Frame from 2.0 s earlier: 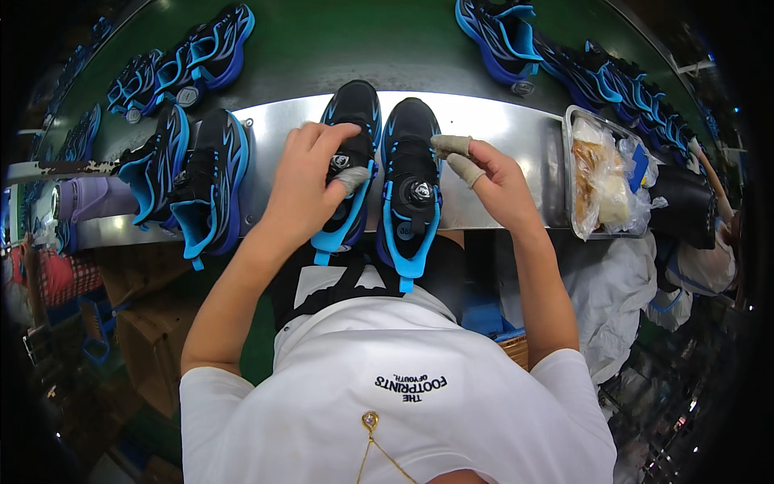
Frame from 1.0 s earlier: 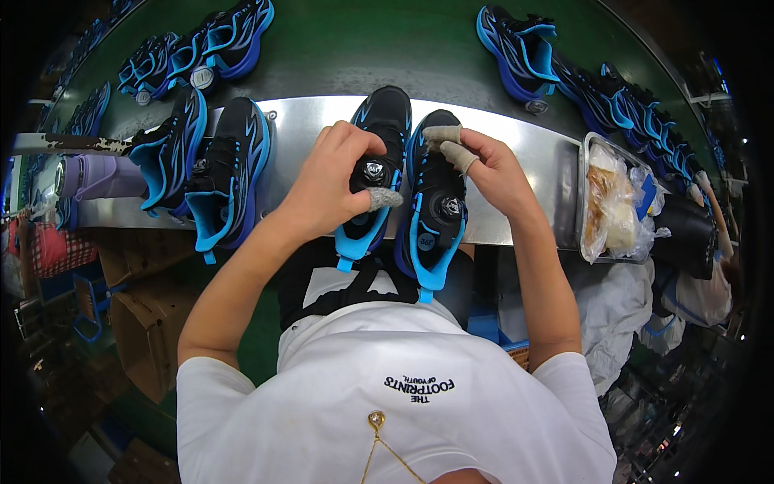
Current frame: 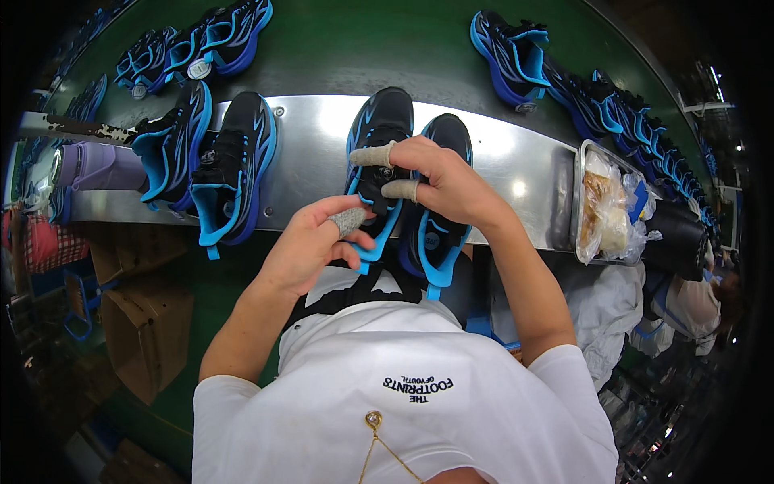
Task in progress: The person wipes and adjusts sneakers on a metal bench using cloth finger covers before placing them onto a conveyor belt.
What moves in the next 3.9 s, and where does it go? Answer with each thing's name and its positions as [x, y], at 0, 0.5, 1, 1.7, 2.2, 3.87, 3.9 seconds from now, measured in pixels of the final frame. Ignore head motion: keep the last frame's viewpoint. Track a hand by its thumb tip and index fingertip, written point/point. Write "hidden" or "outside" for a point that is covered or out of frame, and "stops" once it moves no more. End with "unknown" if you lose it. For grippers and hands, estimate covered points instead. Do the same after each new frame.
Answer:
left hand: [359, 214]/[372, 210] [367, 208]/[389, 202] [440, 235]/[454, 234] [433, 228]/[452, 229] [433, 235]/[450, 230] [436, 253]/[442, 239] [436, 252]/[443, 240]
right hand: [391, 188]/[366, 156] [375, 187]/[372, 164] [454, 224]/[439, 191] [441, 216]/[443, 188] [439, 212]/[439, 182] [452, 221]/[443, 192] [452, 221]/[443, 194]

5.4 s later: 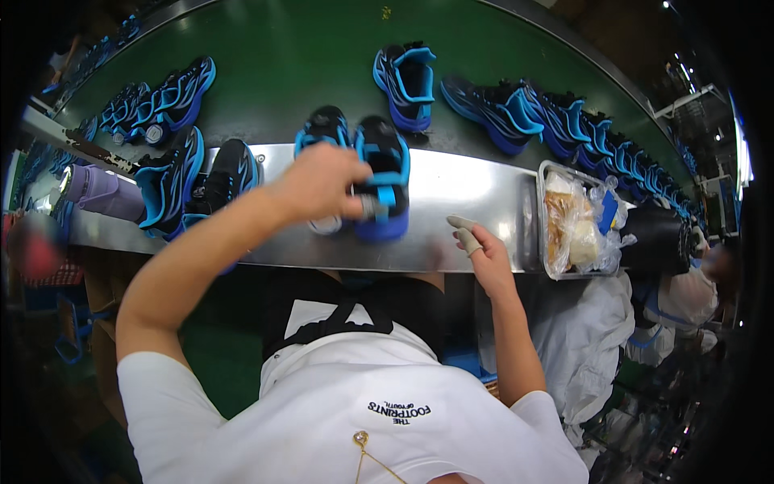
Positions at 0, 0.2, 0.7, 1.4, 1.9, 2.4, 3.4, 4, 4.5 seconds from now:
black and blue sneaker: [322, 157] [282, 102] [231, 78] stops
black and blue sneaker: [381, 177] [337, 98] [254, 62] stops
black and blue sneaker: [405, 86] [405, 86] [397, 79] [339, 180] [323, 206] [342, 194] [350, 203] stops
black and blue sneaker: [491, 113] [491, 113] [481, 105] [454, 119] [413, 204] [408, 206] [412, 216] stops
left hand: [373, 234]/[363, 210] [336, 113]/[326, 102] [416, 121]/[412, 106] [350, 253]/[350, 238] [356, 212]/[360, 170] [370, 222]/[388, 202] [370, 235]/[375, 223] [364, 242]/[380, 218] [366, 230]/[374, 214]
right hand: [455, 231]/[445, 217] [478, 206]/[471, 190] [515, 138]/[509, 115] [499, 147]/[476, 127] [450, 222]/[447, 179] [431, 207]/[424, 181] [439, 222]/[418, 210] [429, 245]/[415, 224] [426, 238]/[413, 219]

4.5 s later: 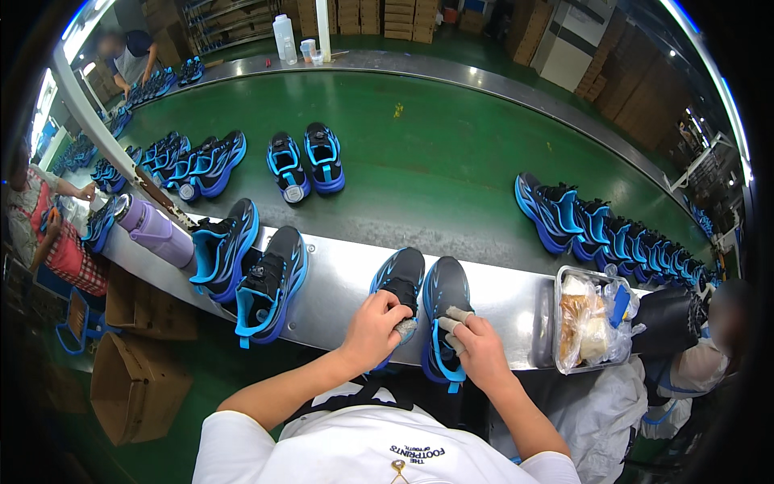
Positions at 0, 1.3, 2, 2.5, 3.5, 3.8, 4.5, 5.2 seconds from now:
left hand: [401, 328]/[410, 315] [393, 323]/[407, 307] [392, 315]/[407, 298] [444, 377]/[453, 370] [448, 357]/[459, 354] [447, 356]/[457, 352] [446, 356]/[459, 353] [390, 321]/[403, 300]
right hand: [452, 339]/[443, 323] [442, 339]/[442, 318] [451, 338]/[446, 308] [450, 341]/[445, 309] [453, 339]/[451, 311] [452, 340]/[452, 305] [450, 340]/[449, 316] [475, 309]/[470, 293]

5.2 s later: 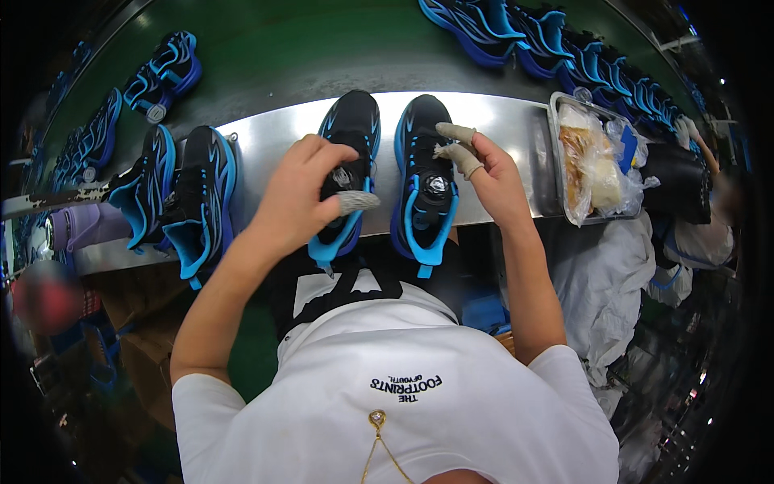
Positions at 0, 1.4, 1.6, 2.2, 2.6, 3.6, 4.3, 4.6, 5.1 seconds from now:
black and blue sneaker: [424, 180] [421, 180] [420, 179] [416, 181] [415, 182] [411, 186] [174, 56] stops
left hand: [343, 191]/[351, 160] [340, 190]/[348, 154] [342, 201]/[349, 168] [327, 196]/[343, 167] [310, 218]/[326, 206] [397, 254]/[413, 220] [334, 173]/[341, 151] [347, 256]/[356, 243] [340, 199]/[317, 166]
right hand: [451, 152]/[440, 131] [432, 150]/[417, 134] [428, 148]/[412, 131] [408, 150]/[391, 129] [347, 195]/[316, 167] [415, 154]/[402, 133] [513, 52]/[506, 21] [453, 47]/[450, 19] [403, 139]/[404, 115]

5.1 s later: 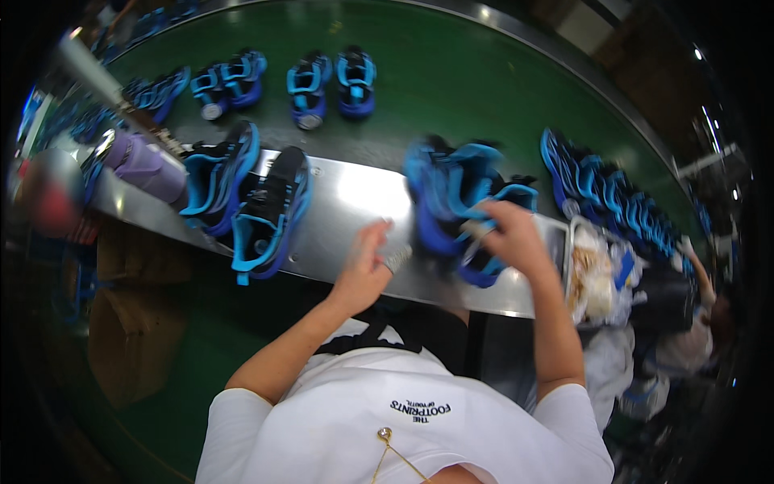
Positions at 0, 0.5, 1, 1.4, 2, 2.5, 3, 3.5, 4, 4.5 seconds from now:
left hand: [404, 260]/[393, 227] [392, 222]/[400, 190] [399, 232]/[415, 205] [409, 249]/[430, 214] [408, 253]/[414, 201] [359, 241]/[362, 211] [365, 249]/[372, 223] [385, 257]/[417, 226] [389, 253]/[418, 242] [391, 250]/[421, 240]
right hand: [469, 230]/[475, 213] [497, 279]/[505, 250] [460, 274]/[463, 240] [469, 263]/[465, 236] [466, 267]/[470, 238] [468, 269]/[470, 230] [415, 267]/[401, 229] [450, 273]/[448, 236] [483, 289]/[467, 266] [448, 285]/[448, 275]

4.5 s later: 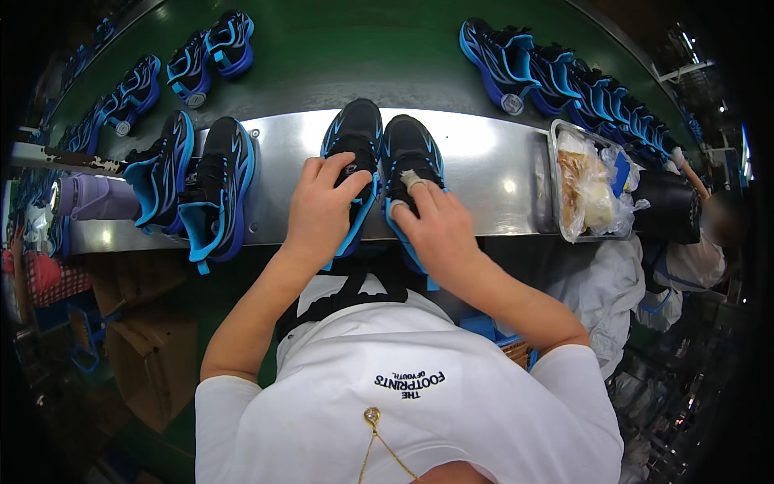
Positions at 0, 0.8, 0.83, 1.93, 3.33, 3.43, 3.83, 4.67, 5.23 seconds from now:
left hand: [336, 195]/[365, 176] [350, 183]/[363, 166] [352, 181]/[364, 165] [346, 192]/[367, 166] [405, 223]/[418, 222] [404, 223]/[418, 223] [402, 223]/[418, 224] [403, 223]/[418, 228] [408, 225]/[423, 228]
right hand: [409, 218]/[405, 206] [411, 203]/[398, 184] [412, 205]/[400, 185] [400, 210]/[394, 180] [416, 207]/[397, 170] [414, 205]/[398, 166] [416, 206]/[401, 161] [414, 208]/[397, 164] [413, 214]/[396, 175]

